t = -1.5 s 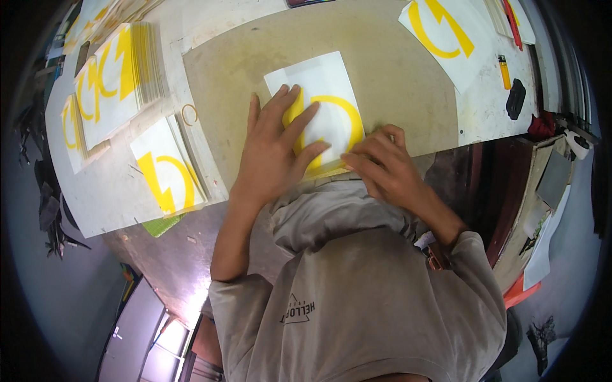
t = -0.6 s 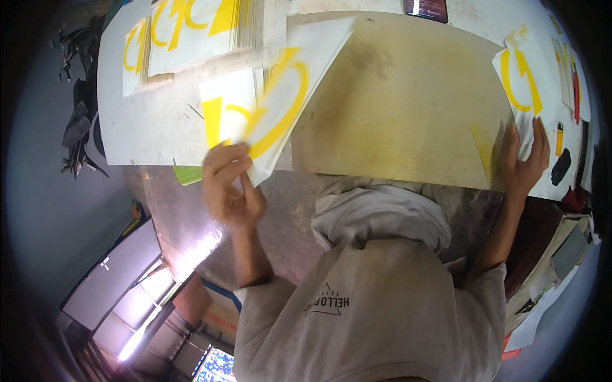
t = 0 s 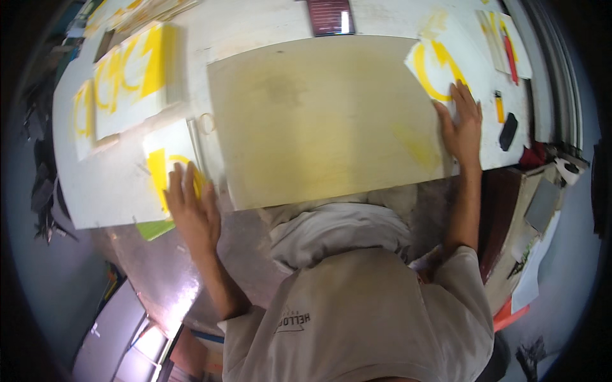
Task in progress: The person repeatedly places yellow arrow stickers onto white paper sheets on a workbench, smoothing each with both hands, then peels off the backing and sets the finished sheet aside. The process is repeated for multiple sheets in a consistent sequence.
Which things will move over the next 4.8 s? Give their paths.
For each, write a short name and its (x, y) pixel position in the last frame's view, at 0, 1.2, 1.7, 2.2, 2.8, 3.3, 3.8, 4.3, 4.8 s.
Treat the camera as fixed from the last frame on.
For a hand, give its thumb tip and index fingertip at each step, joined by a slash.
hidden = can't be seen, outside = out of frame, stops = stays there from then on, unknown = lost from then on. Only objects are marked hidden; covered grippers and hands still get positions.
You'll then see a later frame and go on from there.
white paper bag with yellow logo: (444, 74) (351, 129) (338, 131) (332, 118) (319, 100) (321, 111) (320, 116) (316, 105) (317, 103)
left hand: (210, 187)/(192, 167) (285, 130)/(301, 137) (274, 142)/(261, 127) (270, 131)/(288, 98) (313, 159)/(324, 139) (306, 173)/(318, 151) (306, 181)/(300, 154) (307, 178)/(303, 153) (294, 160)/(276, 74)
right hand: (441, 104)/(452, 87) (408, 135)/(409, 134) (393, 126)/(377, 121) (384, 149)/(376, 111) (372, 130)/(382, 112) (354, 165)/(353, 149) (359, 172)/(361, 153) (289, 120)/(283, 85) (287, 120)/(285, 71)

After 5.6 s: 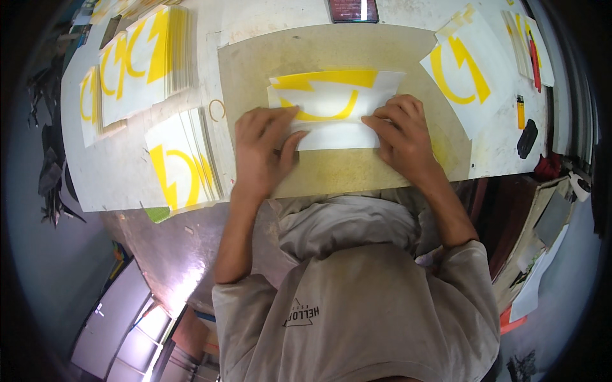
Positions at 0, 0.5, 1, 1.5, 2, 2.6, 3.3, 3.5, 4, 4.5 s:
translucent yellow creasing tool: (437, 149) (437, 149) (437, 149) (437, 149) (437, 149) (437, 149) (437, 149) (413, 145) (354, 137) (413, 76)
left hand: (300, 134)/(299, 113) (315, 147)/(324, 125) (322, 159)/(322, 140) (320, 159)/(320, 140) (303, 161)/(300, 135) (346, 170)/(331, 130) (333, 135)/(309, 80) (332, 135)/(302, 84) (341, 143)/(301, 97) (345, 147)/(307, 106)
right hand: (380, 135)/(367, 119) (373, 143)/(362, 128) (363, 161)/(359, 142) (363, 160)/(361, 143) (337, 167)/(336, 140) (354, 147)/(349, 117) (321, 126)/(325, 89) (408, 129)/(426, 101) (379, 157)/(384, 146) (409, 92)/(417, 81)

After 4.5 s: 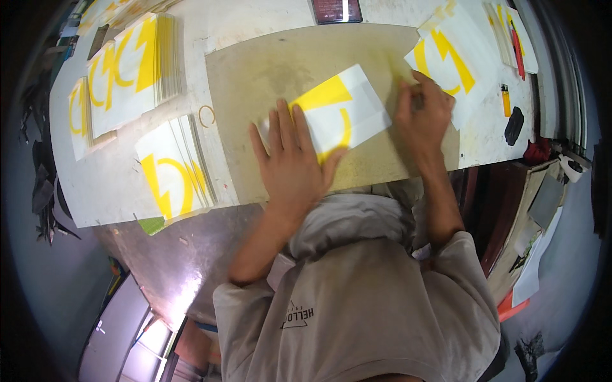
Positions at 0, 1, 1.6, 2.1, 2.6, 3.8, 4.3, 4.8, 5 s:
white paper bag with yellow logo: (327, 117) (333, 136) (333, 127) (324, 116) (109, 148) (166, 167) stops
white paper bag with yellow logo: (451, 65) (451, 65) (451, 65) (451, 65) (452, 65) (342, 117) (345, 131) (341, 128) (340, 124)
translucent yellow creasing tool: (399, 73) (346, 204) (387, 154) (410, 142) (432, 132) stops
left hand: (335, 147)/(296, 108) (329, 157)/(322, 120) (331, 174)/(327, 122) (341, 164)/(339, 129) (149, 232)/(138, 232) (272, 125)/(293, 121) (287, 124)/(300, 121) (270, 135)/(267, 123) (295, 137)/(286, 118)
right hand: (396, 89)/(402, 77) (367, 216)/(361, 207) (393, 158)/(393, 146) (419, 160)/(425, 147) (435, 108)/(450, 90) (393, 121)/(393, 113) (406, 127)/(390, 109) (396, 107)/(371, 111) (389, 99)/(366, 105)

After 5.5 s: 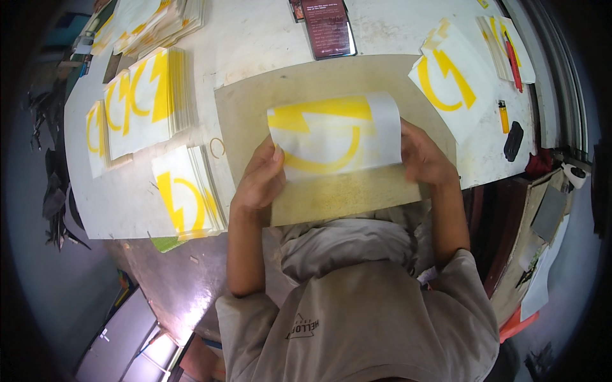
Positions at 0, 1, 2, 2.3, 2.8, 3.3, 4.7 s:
white paper bag with yellow logo: (335, 136) (321, 119) (328, 129) (329, 128) (331, 125) (333, 141) (334, 136)
left hand: (280, 152)/(298, 124) (323, 167)/(329, 148) (351, 195)/(340, 167) (324, 172)/(294, 119) (322, 173)/(294, 90) (290, 164)/(299, 145) (271, 157)/(255, 137)
right hand: (394, 155)/(374, 129) (358, 164)/(359, 147) (305, 127)/(296, 95) (305, 128)/(296, 90) (369, 119)/(375, 79) (383, 162)/(370, 146) (382, 152)/(376, 149)

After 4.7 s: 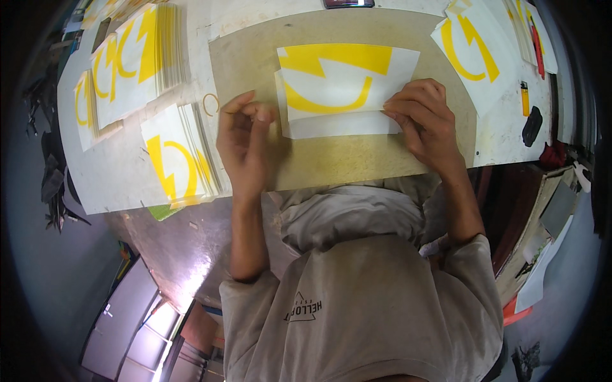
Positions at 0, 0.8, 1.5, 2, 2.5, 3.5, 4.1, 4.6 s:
white paper bag with yellow logo: (344, 92) (341, 95) (340, 101) (340, 100) (339, 100) (339, 98) (338, 100) (330, 101)
left hand: (271, 114)/(253, 92) (318, 141)/(327, 113) (324, 150)/(331, 131) (325, 152)/(331, 134) (300, 158)/(304, 137) (298, 157)/(295, 141) (357, 164)/(347, 127) (337, 124)/(313, 77)
right hand: (397, 114)/(391, 110) (379, 138)/(361, 118) (363, 153)/(358, 129) (363, 152)/(358, 130) (365, 149)/(361, 133) (318, 164)/(309, 144) (372, 133)/(372, 103) (331, 81)/(334, 58)

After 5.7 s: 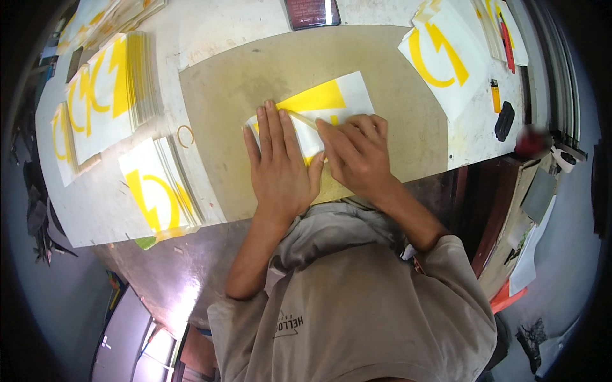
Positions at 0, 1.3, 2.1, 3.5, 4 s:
white paper bag with yellow logo: (314, 119) (326, 133) (315, 137) (302, 126) (144, 191)
translucent yellow creasing tool: (304, 120) (313, 194) (328, 182) (400, 113) (394, 113)
left hand: (323, 151)/(281, 112) (309, 125)/(321, 104) (321, 185)/(315, 139) (335, 177)/(333, 167) (170, 235)/(170, 224)
right hand: (336, 142)/(330, 124) (341, 208)/(332, 198) (357, 183)/(341, 167) (412, 129)/(420, 114) (412, 125)/(418, 108)

